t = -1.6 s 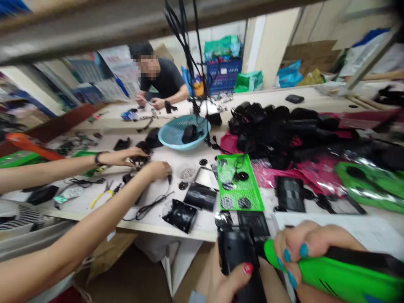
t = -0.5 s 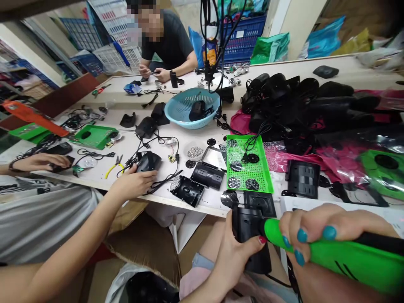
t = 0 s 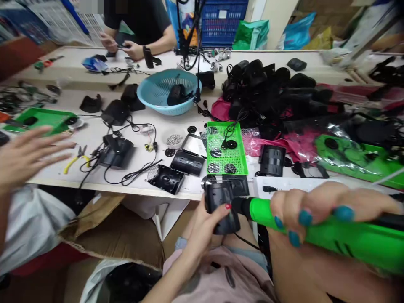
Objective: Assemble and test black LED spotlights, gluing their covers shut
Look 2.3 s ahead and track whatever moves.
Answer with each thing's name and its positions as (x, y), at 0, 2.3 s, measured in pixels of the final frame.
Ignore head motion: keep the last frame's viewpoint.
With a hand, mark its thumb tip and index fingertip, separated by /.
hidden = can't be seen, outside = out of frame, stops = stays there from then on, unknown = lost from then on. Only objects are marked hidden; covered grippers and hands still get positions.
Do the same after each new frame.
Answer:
green electric screwdriver: (328, 231) (386, 113)
black LED spotlight body with power cord: (222, 208) (180, 223)
black spotlight cover with bracket: (222, 205) (180, 221)
left hand: (228, 205)/(219, 192) (174, 212)/(159, 200)
right hand: (379, 238)/(338, 228) (304, 174)/(312, 164)

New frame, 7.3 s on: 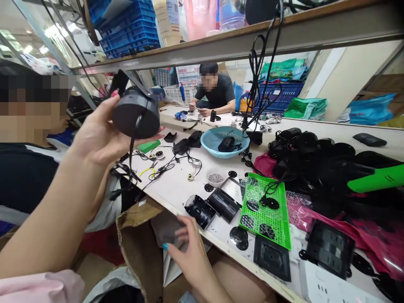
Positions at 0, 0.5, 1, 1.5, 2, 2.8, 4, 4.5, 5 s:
black LED spotlight body with power cord: (136, 114) (188, 190) (236, 260) (227, 298) outside outside outside outside outside
black spotlight cover with bracket: (136, 108) (187, 183) (236, 256) (227, 294) outside outside outside (222, 302) outside
right hand: (169, 248)/(175, 219) (201, 276)/(201, 265) (351, 290)/(341, 281) (330, 285)/(316, 275) (326, 294)/(317, 276) stops

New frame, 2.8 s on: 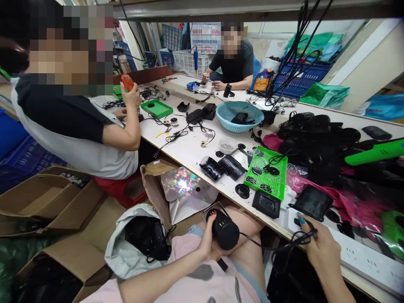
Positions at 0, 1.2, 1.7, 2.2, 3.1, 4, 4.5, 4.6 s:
black LED spotlight body with power cord: (223, 230) (224, 229) (225, 227) (233, 228) (248, 188) (245, 192) stops
black spotlight cover with bracket: (223, 227) (224, 227) (225, 224) (233, 225) (249, 186) (275, 173) (271, 168) (272, 168)
left hand: (216, 215)/(227, 224) (218, 213)/(228, 223) (218, 213)/(227, 221) (232, 212)/(232, 212) (239, 172)/(252, 179) stops

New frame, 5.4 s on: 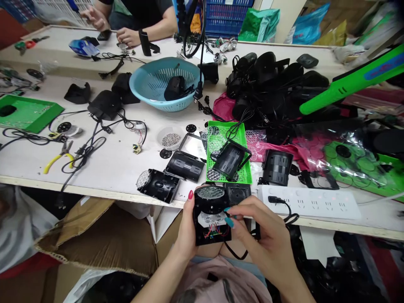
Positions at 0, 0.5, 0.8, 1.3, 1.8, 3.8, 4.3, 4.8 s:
black LED spotlight body with power cord: (212, 216) (215, 220) (213, 219) (216, 221) (217, 223) (189, 257) (192, 261) (192, 256)
left hand: (193, 189)/(210, 189) (194, 197)/(212, 193) (191, 196)/(211, 192) (196, 195)/(210, 193) (198, 193)/(215, 200) (169, 250)/(183, 244) (172, 254)/(189, 247) (172, 251)/(188, 244)
right hand: (233, 219)/(228, 217) (230, 215)/(228, 217) (228, 217)/(227, 220) (228, 212)/(227, 216) (227, 206)/(226, 213) (269, 185)/(285, 182) unknown

